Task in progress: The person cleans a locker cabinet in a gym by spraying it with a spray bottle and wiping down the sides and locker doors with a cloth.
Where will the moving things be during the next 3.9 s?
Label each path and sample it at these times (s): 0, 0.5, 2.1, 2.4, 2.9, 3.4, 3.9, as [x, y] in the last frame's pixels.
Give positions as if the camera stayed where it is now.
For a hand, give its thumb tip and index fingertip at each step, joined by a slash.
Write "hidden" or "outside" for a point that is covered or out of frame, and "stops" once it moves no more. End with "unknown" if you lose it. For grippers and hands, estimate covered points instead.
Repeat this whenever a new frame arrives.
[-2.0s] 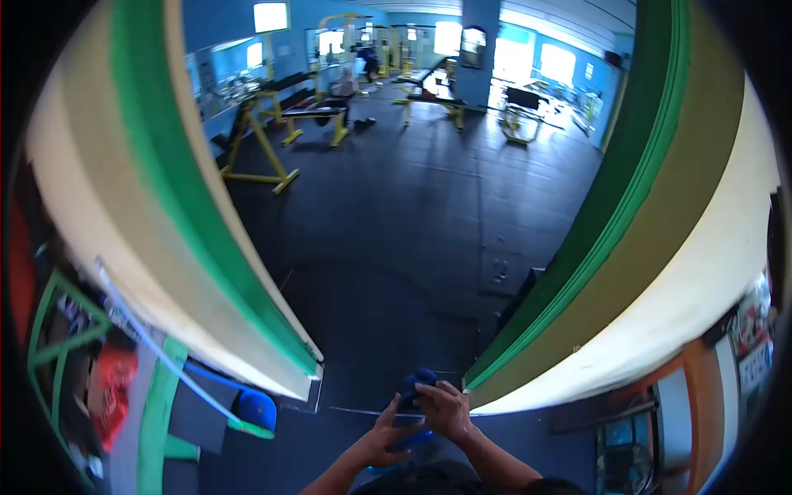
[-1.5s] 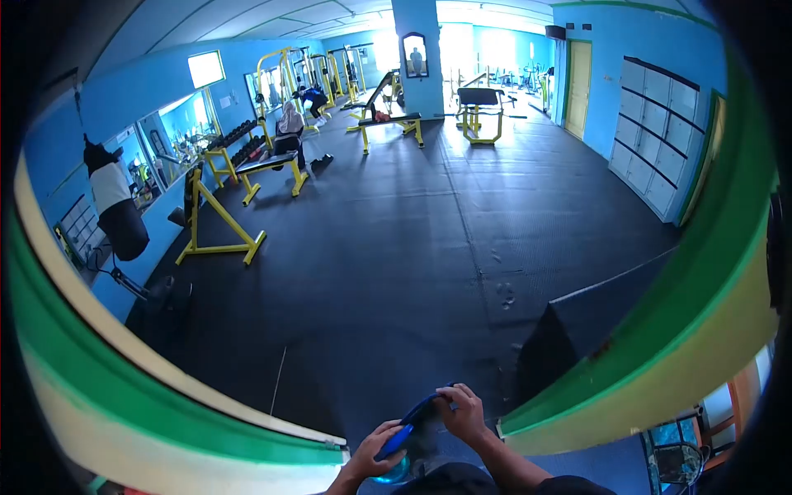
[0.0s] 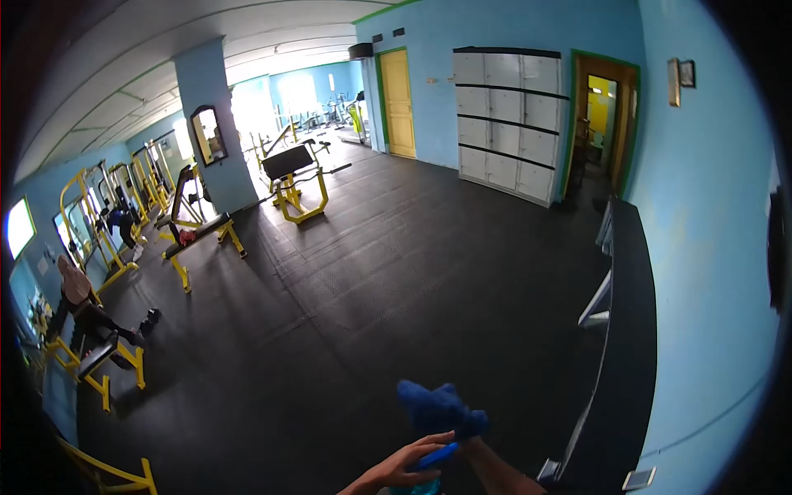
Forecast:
blue spray bottle: [423, 474] [410, 307] [553, 190] [561, 175] [575, 145] [578, 103] [567, 89]
dark blue cleaning cloth: [441, 410] [514, 266] [582, 200] [589, 171] [600, 168] [602, 147] [587, 113]
left hand: [440, 475]/[455, 449] [426, 303]/[435, 297] [556, 192]/[556, 185] [564, 173]/[561, 172] [578, 144]/[576, 142] [580, 98]/[578, 96] [570, 84]/[567, 84]
right hand: [435, 396]/[414, 401] [532, 251]/[522, 243] [587, 198]/[584, 198] [594, 167]/[590, 167] [604, 170]/[603, 164] [602, 144]/[600, 142] [585, 109]/[586, 108]

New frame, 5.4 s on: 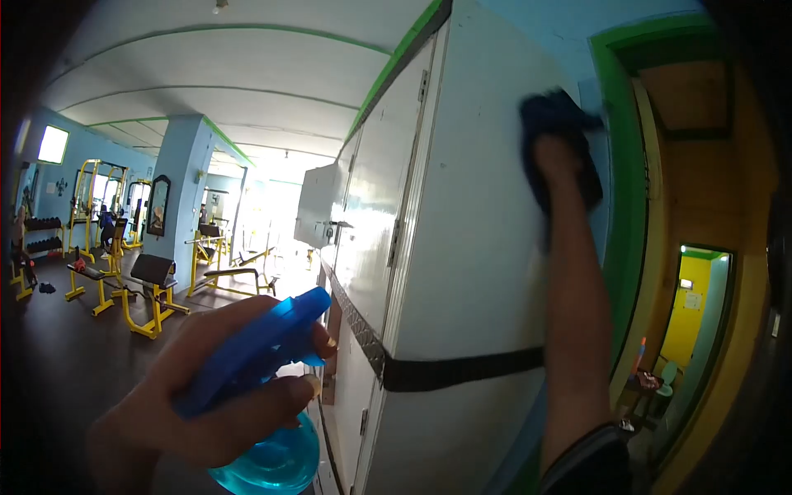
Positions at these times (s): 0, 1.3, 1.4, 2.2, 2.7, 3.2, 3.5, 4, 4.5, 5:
blue spray bottle: [260, 402] outside outside outside outside outside outside outside outside outside
dark blue cleaning cloth: [561, 148] [522, 427] [522, 409] outside outside outside outside outside outside outside
left hand: [293, 398]/[297, 301] outside outside outside outside outside outside outside outside outside
right hand: [519, 139]/[534, 133] [527, 401]/[514, 380] [489, 407]/[465, 386] outside/[442, 487] outside/[440, 489] outside outside outside outside outside

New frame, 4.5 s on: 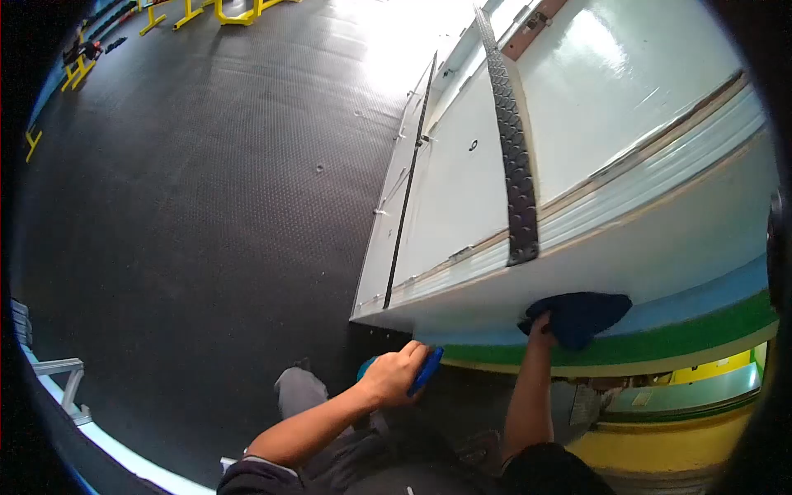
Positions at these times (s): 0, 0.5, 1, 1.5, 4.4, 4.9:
blue spray bottle: [406, 372] [380, 357] [386, 376] [388, 374] [346, 364] [342, 370]
dark blue cleaning cloth: [578, 317] [451, 337] [421, 306] [408, 316] [392, 329] [373, 325]
left hand: [419, 383]/[426, 349] [391, 368]/[395, 344] [397, 375]/[398, 357] [395, 376]/[396, 357] [362, 367]/[360, 351] [360, 375]/[357, 355]
right hand: [478, 333]/[499, 316] [468, 317]/[488, 311] [401, 313]/[412, 300] [397, 310]/[407, 301] [380, 335]/[382, 332] [356, 331]/[355, 322]

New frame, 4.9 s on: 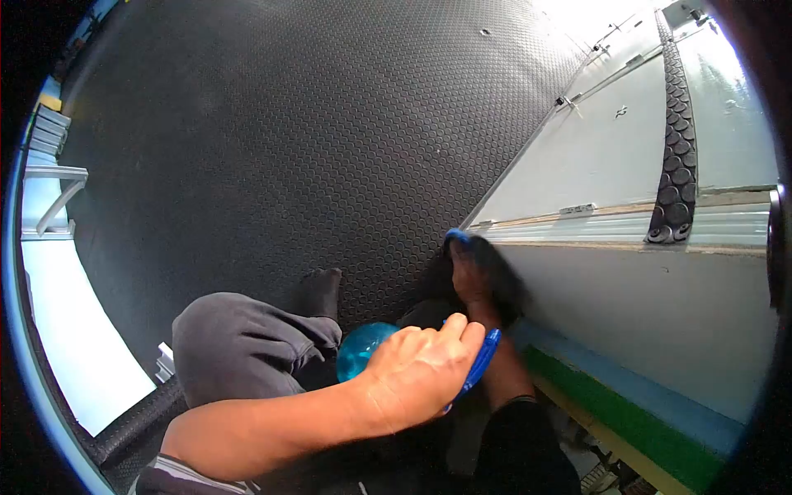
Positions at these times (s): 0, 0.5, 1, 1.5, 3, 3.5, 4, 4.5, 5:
blue spray bottle: [402, 356] [404, 361] [400, 331] hidden hidden hidden hidden hidden hidden
dark blue cleaning cloth: [488, 272] [525, 341] [441, 275] hidden hidden hidden hidden hidden hidden
left hand: [439, 388]/[465, 340] [445, 394]/[471, 348] [461, 363]/[475, 299] unknown
right hand: [452, 269]/[459, 252] [501, 340]/[510, 323] [445, 294]/[443, 271] unknown

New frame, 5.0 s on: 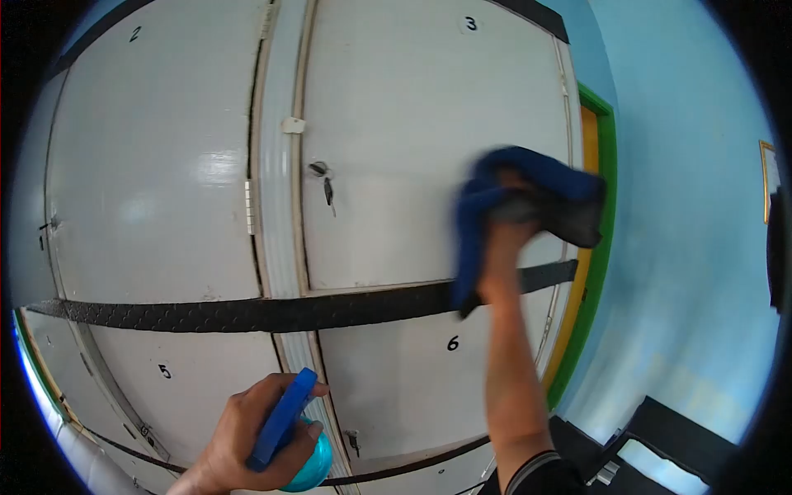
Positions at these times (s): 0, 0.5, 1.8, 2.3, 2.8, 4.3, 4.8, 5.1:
blue spray bottle: [292, 439] [315, 470] [384, 493] outside [510, 462] outside outside outside
dark blue cleaning cloth: [526, 210] [559, 282] [370, 456] [494, 443] [551, 366] [405, 438] [474, 460] [424, 478]
white locker door number 6: [418, 390] [418, 390] [418, 390] [418, 390] [418, 390] [443, 344] [431, 353] [431, 353]
left hand: [308, 437]/[309, 382] [331, 470]/[321, 429] [394, 479]/[381, 455] [455, 483]/[441, 466] [517, 450]/[507, 432] outside outside outside
right hand: [481, 218]/[488, 189] [522, 283]/[534, 268] [345, 469]/[331, 445] [481, 452]/[476, 451] [540, 366]/[549, 348] [404, 447]/[388, 444] [461, 468]/[457, 462] [401, 489]/[402, 484]

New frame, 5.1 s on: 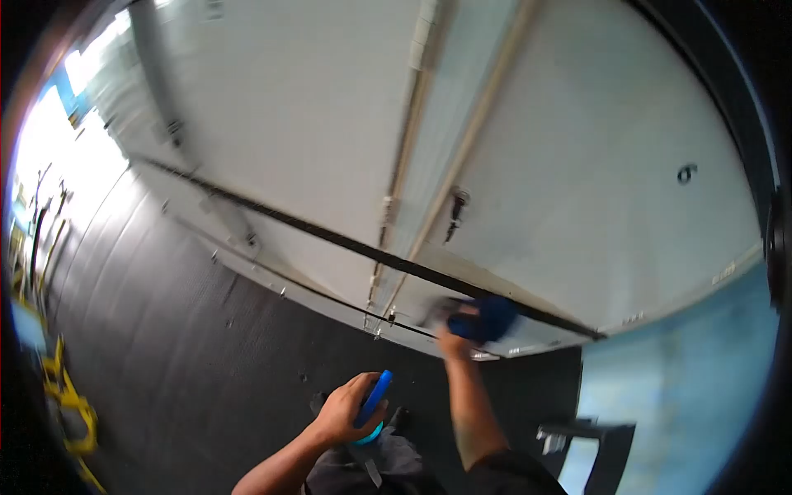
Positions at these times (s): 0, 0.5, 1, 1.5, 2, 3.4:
blue spray bottle: [370, 412] [354, 392] [382, 380] [378, 393] [364, 388] [364, 385]
dark blue cleaning cloth: [476, 319] [537, 351] [473, 336] [473, 355] [471, 337] [445, 356]
left hand: [385, 409]/[380, 380] [363, 390]/[367, 371] [385, 381]/[388, 369] [382, 397]/[382, 383] [368, 391]/[365, 375] [369, 383]/[366, 370]
right hand: [443, 315]/[448, 309] [512, 328]/[528, 326] [468, 334]/[492, 328] [437, 332]/[468, 331] [451, 324]/[462, 321] [435, 349]/[441, 341]

